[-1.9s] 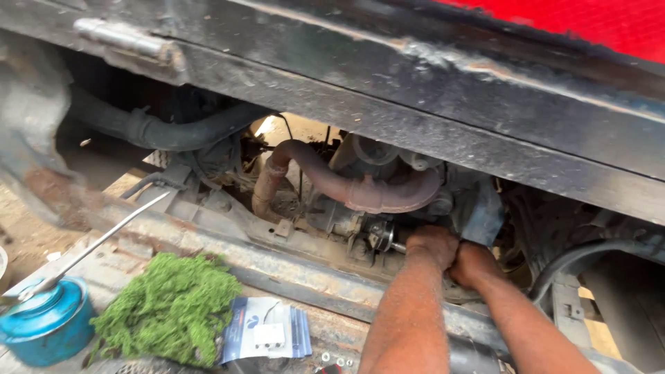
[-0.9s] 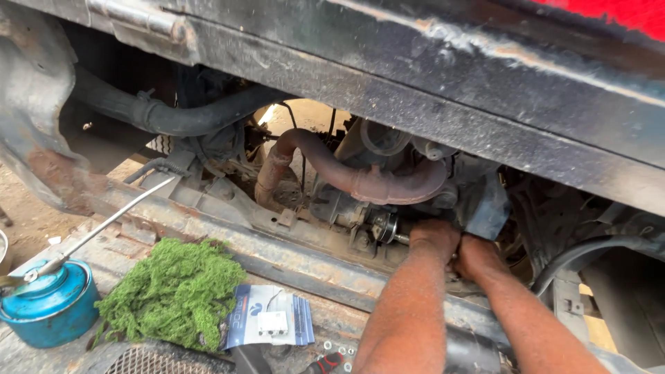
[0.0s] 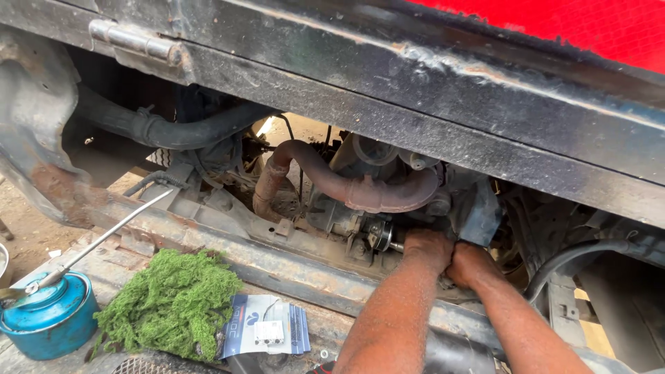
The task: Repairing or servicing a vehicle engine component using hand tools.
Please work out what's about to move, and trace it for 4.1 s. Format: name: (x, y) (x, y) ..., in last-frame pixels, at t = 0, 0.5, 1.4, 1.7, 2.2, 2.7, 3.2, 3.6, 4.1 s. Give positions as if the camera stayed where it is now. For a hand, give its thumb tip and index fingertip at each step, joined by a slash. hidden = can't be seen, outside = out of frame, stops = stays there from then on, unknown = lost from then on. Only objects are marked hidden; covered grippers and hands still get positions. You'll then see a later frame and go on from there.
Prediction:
steel socket extension bar: (422, 252) (435, 239) (436, 233) (436, 232) (430, 233) (435, 235) (441, 245) (448, 248) (456, 248)
sliding T-bar handle: hidden hidden hidden hidden hidden outside outside outside (551, 333)
silver combination wrench: hidden hidden (466, 246) (467, 246) (496, 289) (545, 358) outside hidden hidden
left hand: (443, 248)/(439, 248) (455, 250)/(450, 247) (442, 240)/(435, 240) (439, 240)/(434, 242) (450, 243)/(439, 233) (453, 249)/(449, 249) (464, 262)/(463, 258) (474, 261)/(474, 244) (480, 260)/(472, 250)
right hand: (450, 272)/(453, 260) (467, 265)/(472, 260) (454, 251)/(452, 255) (457, 245)/(456, 257) (462, 256)/(467, 258) (503, 362)/(513, 336) outside outside (544, 281)/(528, 273)

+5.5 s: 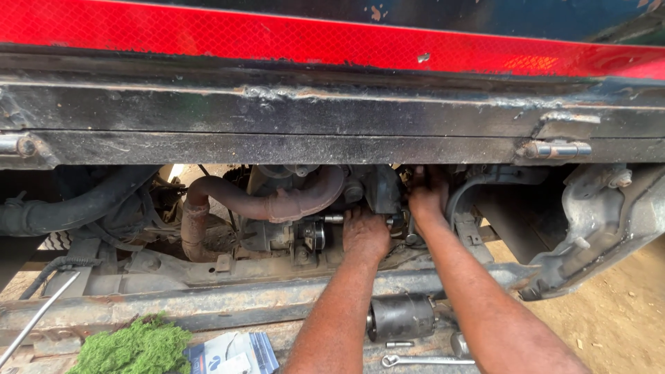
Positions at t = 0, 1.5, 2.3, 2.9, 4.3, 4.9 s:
sliding T-bar handle: (414, 213) (401, 213) (411, 196) (401, 203) (426, 227) (411, 269)
left hand: (388, 225)/(380, 219) (386, 225)/(378, 218) (382, 227)/(372, 215) (381, 225)/(371, 212) (381, 229)/(376, 208) (374, 221)/(373, 212)
right hand: (417, 171)/(416, 167) (425, 150)/(420, 148) (406, 166)/(409, 179) (414, 139)/(409, 135) (422, 210)/(402, 215) (390, 304)/(375, 275)

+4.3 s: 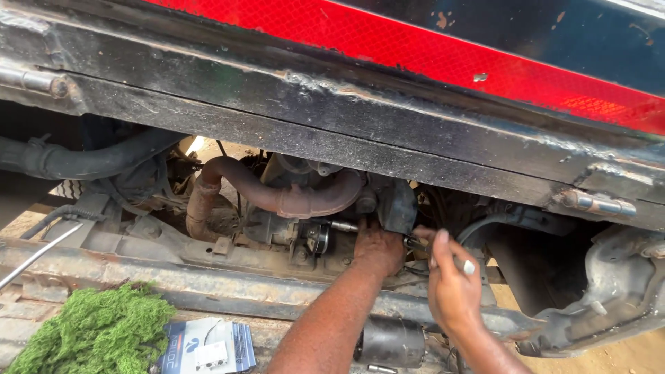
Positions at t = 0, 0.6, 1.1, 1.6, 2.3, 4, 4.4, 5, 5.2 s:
sliding T-bar handle: (442, 257) (417, 297) (444, 281) (425, 228) (423, 210) outside hidden hidden hidden
left hand: (395, 248)/(394, 225) (390, 239)/(390, 229) (395, 239)/(390, 230) (399, 244)/(389, 227) (395, 239)/(389, 231) (398, 247)/(385, 231) (384, 239)/(383, 234) (376, 238)/(370, 231) (367, 236)/(364, 230)
right hand: (445, 239)/(421, 240) (391, 328)/(382, 295) (447, 279)/(430, 267) (424, 196)/(418, 196) (441, 153)/(433, 157) unknown

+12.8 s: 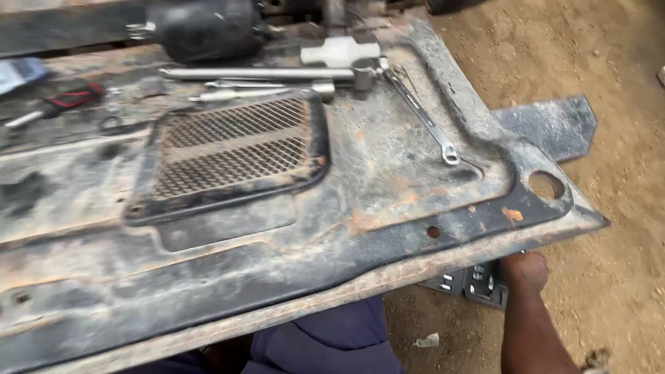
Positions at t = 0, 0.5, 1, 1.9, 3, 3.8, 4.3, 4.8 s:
ratchet with red and black handle: (57, 104) (57, 104) (57, 104) hidden (282, 168) (489, 165) (163, 221) hidden

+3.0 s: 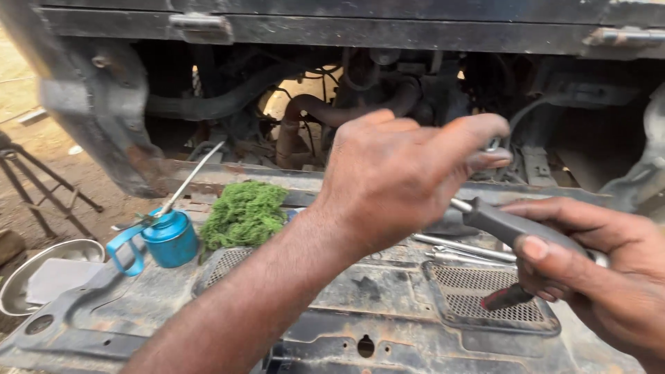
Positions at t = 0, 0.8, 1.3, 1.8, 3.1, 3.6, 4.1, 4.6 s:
ratchet with red and black handle: (514, 295) outside (425, 305) hidden (553, 308) (564, 324) (572, 341) (585, 335)
grey-handled socket driver: (509, 226) outside (452, 247) (571, 332) (532, 231) (529, 241) (565, 250) (534, 253)
small chrome socket: (492, 144) (621, 107) (438, 138) hidden (396, 200) (416, 214) (423, 203) (427, 226)
left hand: (487, 157)/(491, 131) (404, 160)/(404, 173) (450, 204)/(460, 240) (488, 346)/(472, 358) (411, 212)/(410, 167) (414, 223)/(418, 202) (412, 212)/(425, 197) (412, 230)/(434, 213)
right hand: (535, 244)/(511, 218) outside (472, 295)/(503, 227) unknown

